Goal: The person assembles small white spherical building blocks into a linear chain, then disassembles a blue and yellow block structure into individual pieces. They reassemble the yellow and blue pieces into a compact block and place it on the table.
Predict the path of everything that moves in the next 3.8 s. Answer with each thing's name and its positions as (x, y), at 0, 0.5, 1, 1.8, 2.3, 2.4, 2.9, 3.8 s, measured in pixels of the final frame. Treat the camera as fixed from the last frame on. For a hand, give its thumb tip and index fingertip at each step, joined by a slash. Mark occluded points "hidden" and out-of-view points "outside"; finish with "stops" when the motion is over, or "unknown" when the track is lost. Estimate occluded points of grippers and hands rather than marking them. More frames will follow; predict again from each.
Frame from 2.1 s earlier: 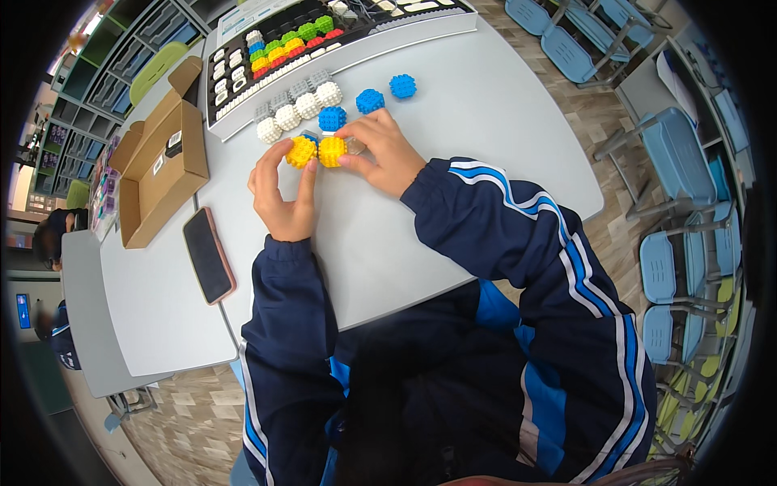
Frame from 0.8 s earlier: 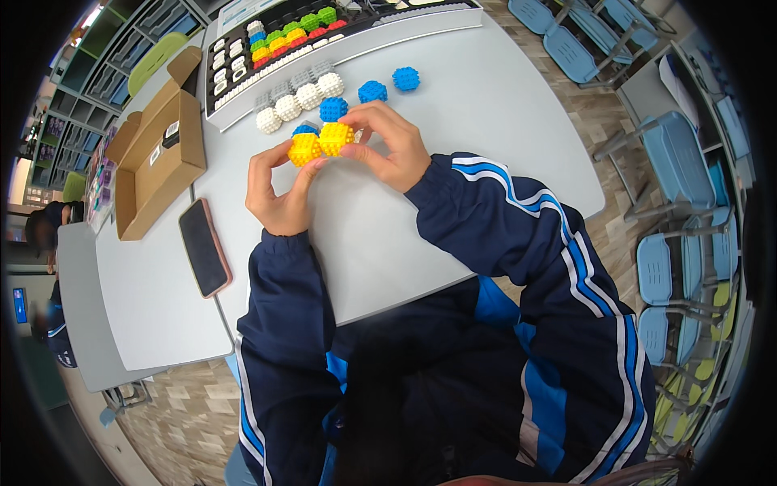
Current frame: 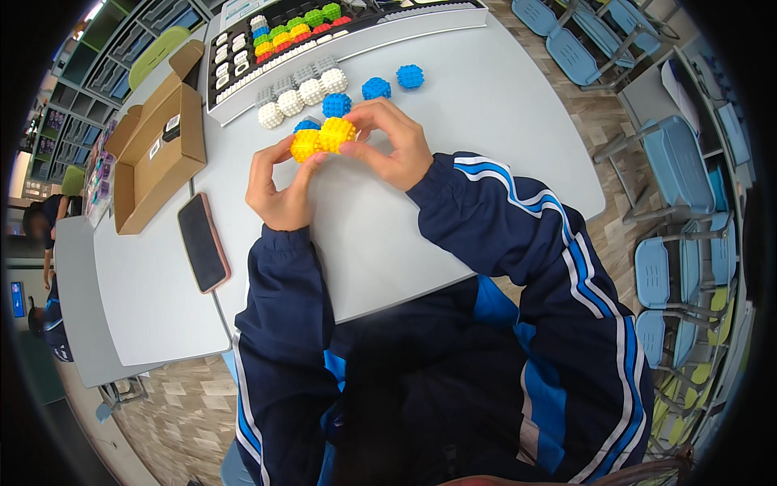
yellow studded ball block: (306, 145) (297, 143) (314, 145) (326, 154) (324, 192) stops
yellow studded ball block: (336, 135) (333, 145) (341, 139) (347, 129) (327, 143) (317, 143) (313, 149) (320, 149)
white square connector: hidden (390, 118) (390, 118) (390, 118) (390, 118) (390, 118) (386, 116) (371, 115)
left hand: (318, 155)/(292, 139) (309, 153)/(283, 138) (323, 158)/(298, 138) (326, 156)/(326, 127) (321, 150)/(311, 139) (304, 147)/(304, 138) (290, 146)/(309, 137) (296, 145)/(314, 139)
right hand: (342, 149)/(349, 120) (339, 164)/(346, 134) (347, 144)/(348, 121) (355, 122)/(338, 115) (373, 100)/(370, 70) (371, 108)/(365, 81) (389, 128)/(385, 109) (377, 125)/(364, 108)

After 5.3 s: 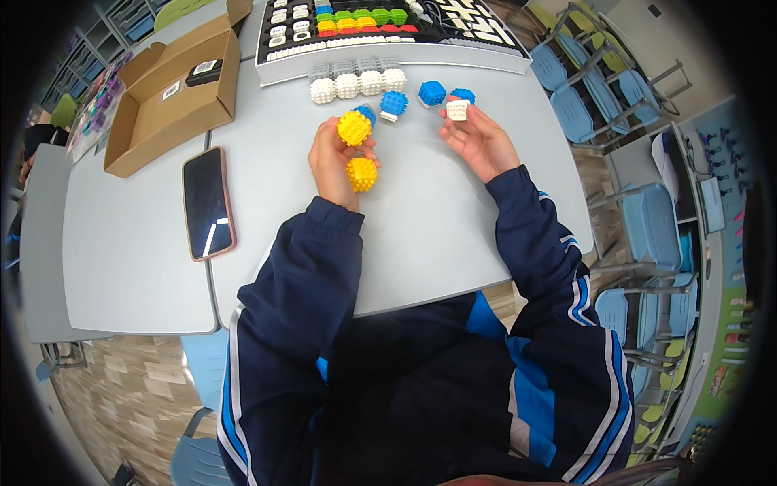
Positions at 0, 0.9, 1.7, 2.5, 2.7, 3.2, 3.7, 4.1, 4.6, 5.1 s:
yellow studded ball block: (354, 128) (362, 132) (372, 133) (365, 133) (360, 135) (363, 133) (380, 142) (387, 142) (397, 142) (397, 142)
blue studded ball block: (431, 92) (431, 92) (431, 92) (431, 92) (431, 92) (431, 92) (430, 94) (402, 138) (392, 168) (391, 172)
white square connector: (458, 109) (424, 25) hidden hidden hidden hidden hidden hidden hidden hidden
white square connector: (458, 112) (424, 25) hidden hidden hidden hidden hidden hidden hidden hidden
white square connector: (456, 115) (425, 26) hidden hidden hidden hidden hidden hidden hidden hidden
left hand: (329, 121)/(353, 122) (341, 124)/(360, 122) (342, 124)/(361, 129) (339, 124)/(357, 127) (339, 123)/(357, 127) (353, 128)/(352, 125) (381, 158)/(373, 134) (405, 158)/(388, 130) (413, 172)/(394, 154) (412, 173)/(391, 160)
right hand: (472, 106)/(449, 100) (415, 33)/(426, 24) (407, 37)/(413, 32) (640, 446)/(683, 447) (638, 437)/(668, 466) (435, 113)/(446, 84) (424, 115)/(426, 82) (409, 159)/(413, 119) (392, 185)/(393, 155) (387, 196)/(379, 177)

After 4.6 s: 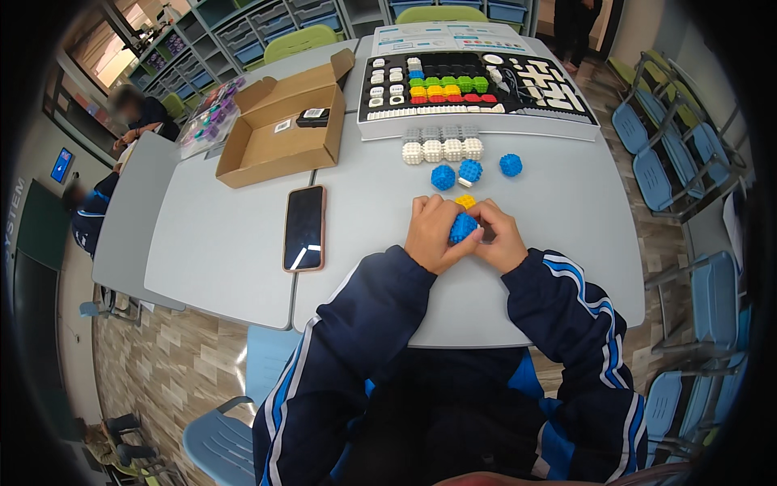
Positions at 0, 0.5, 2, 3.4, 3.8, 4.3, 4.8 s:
blue studded ball block: (463, 228) (461, 232) (402, 200) (436, 223) (448, 232) (434, 237) (436, 228)
left hand: (479, 234)/(465, 217) (479, 234)/(462, 221) (408, 187)/(406, 193) (450, 217)/(437, 185) (465, 232)/(454, 198) (443, 225)/(440, 218) (460, 230)/(438, 184)
right hand: (462, 243)/(466, 217) (456, 252)/(452, 235) (482, 225)/(480, 213) (450, 239)/(453, 204) (449, 244)/(454, 224) (447, 246)/(447, 242) (463, 206)/(459, 201)

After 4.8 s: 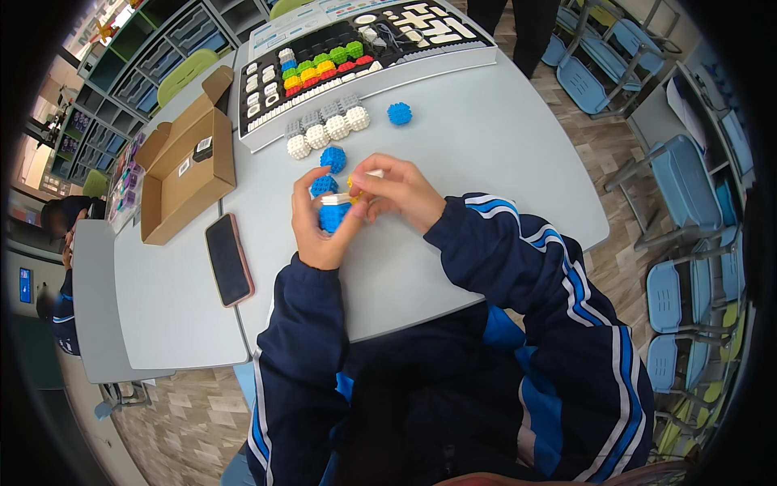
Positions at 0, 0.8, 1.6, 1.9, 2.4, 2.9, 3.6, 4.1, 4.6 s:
blue studded ball block: (334, 216) (349, 219) (363, 221) (297, 176) (314, 185) (305, 188) stops
blue studded ball block: (333, 159) (333, 159) (333, 159) (333, 159) (334, 158) (323, 167) (326, 217) (333, 228) (284, 202)
white square connector: (335, 198) (367, 195) (394, 145) (386, 139) hidden hidden (389, 154) stops
left hand: (363, 207)/(327, 169) (366, 210)/(342, 182) (369, 219)/(353, 198) (311, 174)/(284, 163) (332, 174)/(320, 164) (329, 177)/(316, 161) (338, 214)/(323, 191) (329, 225)/(327, 203) (282, 194)/(274, 184)
right hand: (357, 183)/(355, 177) (357, 199)/(349, 201) (397, 131)/(382, 145) (390, 144)/(386, 135) (343, 159)/(336, 141) (338, 171)/(333, 145) (336, 198)/(345, 216) (355, 195)/(342, 228) (377, 143)/(388, 134)

